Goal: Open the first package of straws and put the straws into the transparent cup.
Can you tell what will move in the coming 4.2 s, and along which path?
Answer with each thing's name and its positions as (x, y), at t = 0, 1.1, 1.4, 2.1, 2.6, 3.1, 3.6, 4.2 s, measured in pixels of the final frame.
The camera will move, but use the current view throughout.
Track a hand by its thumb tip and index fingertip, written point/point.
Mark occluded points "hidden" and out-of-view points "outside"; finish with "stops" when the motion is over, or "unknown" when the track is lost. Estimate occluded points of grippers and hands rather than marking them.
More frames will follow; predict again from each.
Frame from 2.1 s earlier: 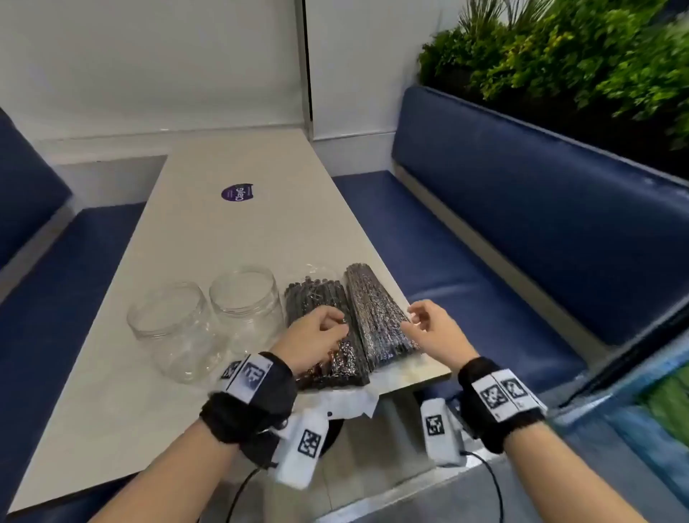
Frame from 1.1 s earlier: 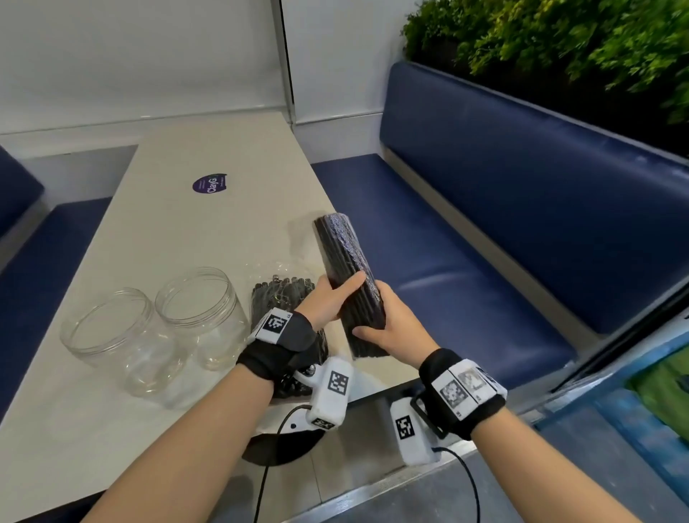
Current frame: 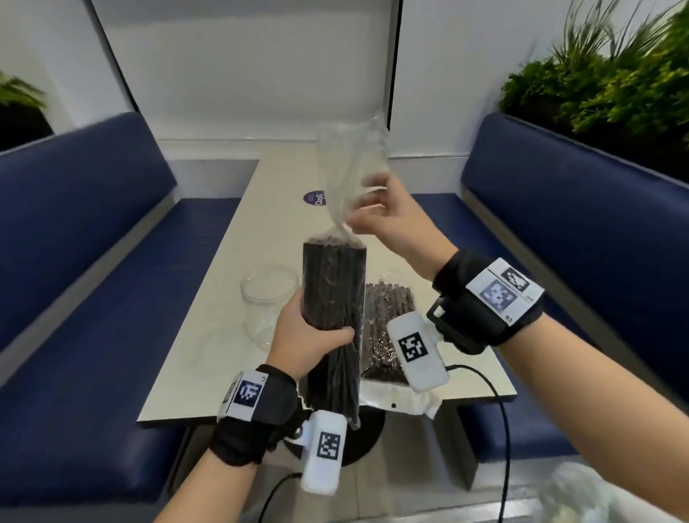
bundle of thin black straws: (333, 324) (322, 320) (318, 308) (297, 336) (292, 336) (300, 331) (301, 329) (277, 331)
plain clear plastic wrapper: (342, 243) (343, 225) (359, 216) (304, 264) (293, 281) (298, 320) (301, 340) (280, 349)
left hand: (353, 330)/(337, 298) (339, 332)/(323, 296) (327, 328)/(315, 288) (317, 360)/(293, 328) (320, 336)/(289, 279) (319, 355)/(305, 335) (328, 331)/(302, 307) (297, 332)/(283, 323)
right hand: (347, 212)/(353, 190) (334, 201)/(322, 214) (408, 142)/(385, 153) (265, 343)/(282, 294) (263, 354)/(276, 310) (279, 341)/(292, 290) (279, 339)/(279, 320) (310, 300)/(345, 247)

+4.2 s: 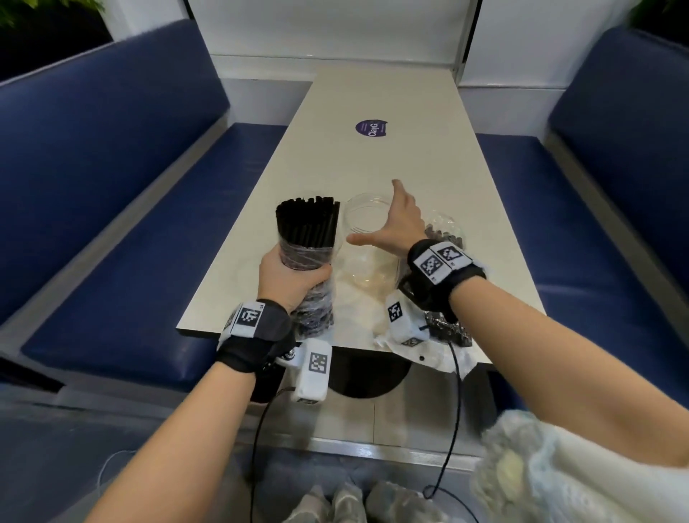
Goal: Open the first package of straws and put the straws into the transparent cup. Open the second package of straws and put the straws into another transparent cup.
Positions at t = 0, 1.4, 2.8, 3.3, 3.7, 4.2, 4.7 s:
bundle of thin black straws: (309, 264) (343, 187) (348, 178) stops
bundle of thick black straws: (441, 283) (441, 283) (441, 283) (441, 283) (441, 283) (445, 280) (438, 243)
plain clear plastic wrapper: (309, 283) (323, 155) (313, 156) (391, 191) (478, 214) (524, 231) (506, 210)
clear plastic wrapper with colored stripes: (439, 289) (439, 289) (439, 289) (439, 289) (439, 289) (449, 287) (448, 233)
transparent plastic cup: (369, 239) (367, 282) (367, 253) (371, 243) stops
left hand: (329, 268)/(315, 256) (367, 224)/(368, 208) (254, 135)/(292, 78) (330, 219)/(341, 194) (430, 293)/(417, 256) (451, 294)/(397, 280) (421, 284)/(390, 236)
right hand: (347, 236)/(395, 180) (338, 275)/(377, 221) (343, 245)/(395, 202) (349, 234)/(361, 181) (508, 256)/(499, 230) (518, 283)/(528, 267) (486, 258)/(498, 236)

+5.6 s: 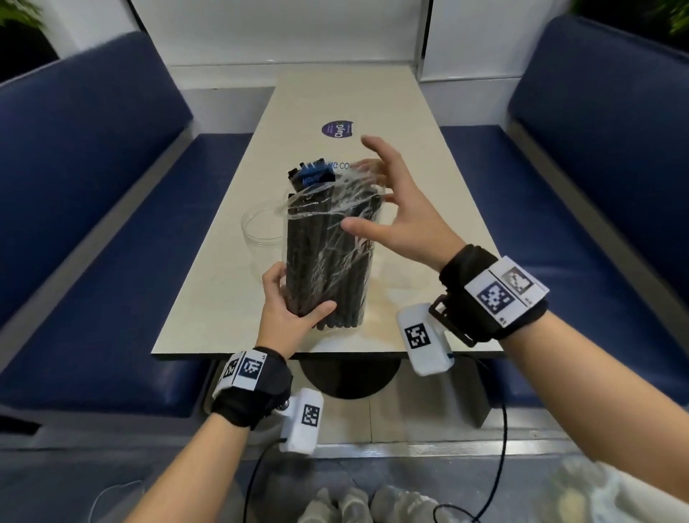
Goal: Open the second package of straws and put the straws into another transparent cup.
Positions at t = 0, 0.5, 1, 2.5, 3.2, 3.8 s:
bundle of thick black straws: (329, 257) (305, 268) (282, 276) (250, 269) (204, 263) (131, 231)
plain clear plastic wrapper: (430, 238) (410, 256) stops
clear plastic wrapper with colored stripes: (332, 246) (306, 270) (285, 287) (260, 294) (216, 290) (134, 258)
transparent plastic cup: (267, 237) (267, 237) (267, 237) (267, 237) (270, 246) (273, 252)
left hand: (331, 307)/(291, 266) (320, 311)/(290, 274) (302, 323)/(282, 287) (277, 284)/(273, 234) (238, 279)/(205, 235) (179, 251)/(137, 195)
right hand: (342, 219)/(360, 139) (327, 261)/(296, 249) (270, 291)/(275, 194) (268, 285)/(278, 230) (210, 246)/(237, 186) (239, 247)/(264, 203)

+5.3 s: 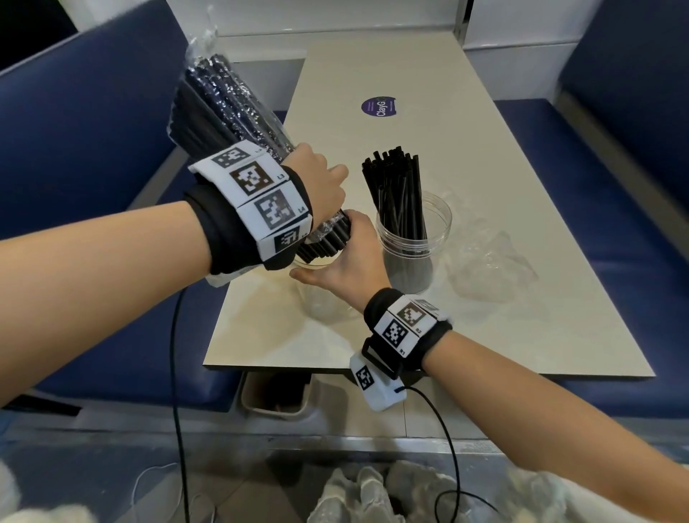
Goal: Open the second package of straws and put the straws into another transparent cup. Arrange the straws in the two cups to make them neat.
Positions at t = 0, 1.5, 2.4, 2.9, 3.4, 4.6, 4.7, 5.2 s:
bundle of thin black straws: (402, 215) (402, 215) (402, 215) (402, 215) (402, 215) (406, 215) (405, 219) (399, 239)
bundle of thick black straws: (262, 159) (281, 163) (306, 206) (312, 235) (316, 227) stops
clear plastic wrapper with colored stripes: (248, 135) (256, 149) (264, 141) (198, 42) outside (550, 200) (556, 166) (556, 166)
transparent plastic cup: (411, 242) (411, 242) (411, 242) (411, 242) (411, 242) (420, 244) (419, 249) (415, 272)
transparent plastic cup: (326, 283) (318, 279) (323, 280) (318, 269) (323, 262) stops
left hand: (310, 208)/(330, 186) (313, 185)/(232, 164) (323, 228)/(288, 167) (268, 137)/(245, 107) (346, 46)/(339, 7) (438, 253)/(387, 209) (433, 258)/(386, 210) (437, 283)/(390, 232)
right hand: (287, 269)/(330, 221) (292, 277)/(334, 219) (292, 283)/(336, 224) (288, 278)/(338, 213) (346, 153)/(444, 1) (472, 248)/(478, 217) (467, 241)/(483, 198) (429, 244)/(457, 185)

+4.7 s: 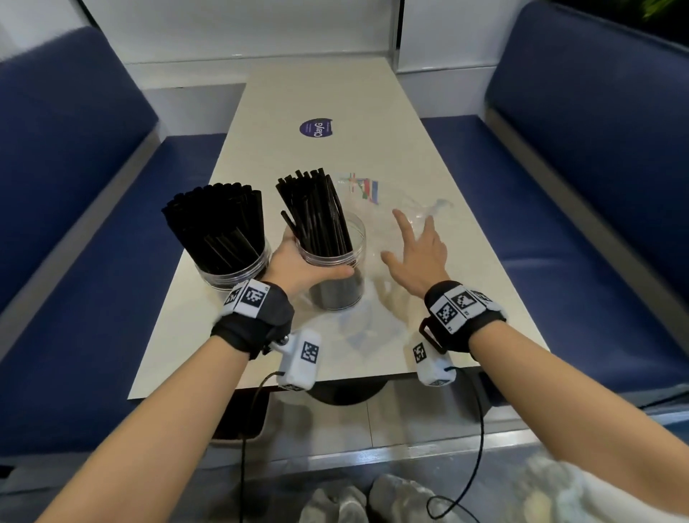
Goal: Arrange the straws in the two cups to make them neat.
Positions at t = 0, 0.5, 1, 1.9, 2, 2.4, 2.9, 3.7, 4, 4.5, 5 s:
bundle of thin black straws: (323, 235) (315, 254) (314, 254) (330, 252) (333, 256) (335, 260) (334, 263) (336, 259) stops
transparent plastic cup: (334, 262) (327, 284) (328, 291) (328, 294) (327, 292) (328, 291) (328, 292) (329, 287) stops
left hand: (350, 270)/(307, 227) (350, 293)/(310, 248) (350, 299)/(327, 259) (359, 297)/(307, 234) (353, 299)/(302, 234) (352, 299)/(302, 233) (357, 299)/(310, 232) (357, 290)/(302, 232) (354, 288)/(296, 237) (355, 285)/(294, 242) (354, 284)/(294, 243)
right hand: (384, 251)/(396, 211) (332, 258)/(360, 202) (281, 248)/(298, 199) (316, 191)/(319, 192) (331, 190)/(332, 191) (324, 192)/(327, 215) (297, 204)/(292, 177) (338, 196)/(344, 219) (335, 191)/(346, 221) (339, 187)/(343, 213) (340, 191)/(340, 202)

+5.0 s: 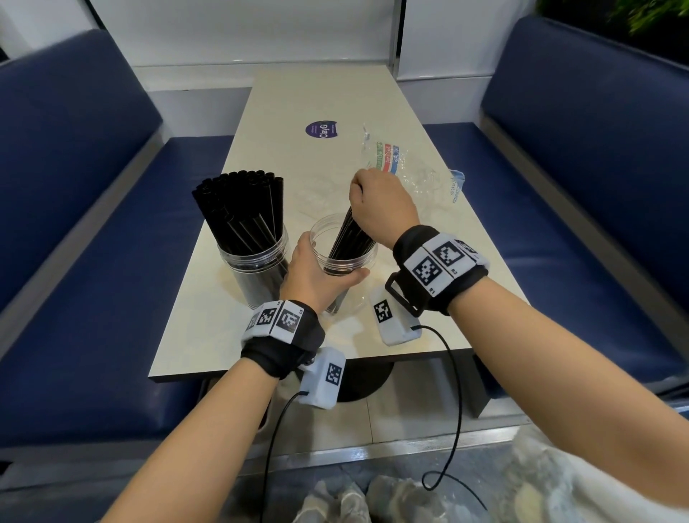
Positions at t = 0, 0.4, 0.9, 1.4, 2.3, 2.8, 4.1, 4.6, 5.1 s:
bundle of thin black straws: (350, 242) (351, 242) (350, 239) (350, 237) (349, 240) (364, 215) stops
transparent plastic cup: (258, 266) (258, 266) (258, 266) (258, 266) (258, 266) (252, 265) (250, 272) (245, 274) (247, 266)
left hand: (367, 267)/(309, 231) (368, 266)/(309, 227) (368, 266)/(310, 228) (368, 262)/(308, 230) (330, 281)/(301, 272) (272, 276)/(210, 230) (272, 274)/(224, 227) (272, 276)/(219, 228) (269, 276)/(220, 222)
right hand: (357, 178)/(355, 190) (351, 175)/(362, 200) (356, 177)/(350, 169) (363, 175)/(361, 196) (351, 162)/(349, 158) (184, 221)/(215, 153) (214, 208)/(181, 171) (197, 197)/(201, 197) (228, 185)/(217, 185)

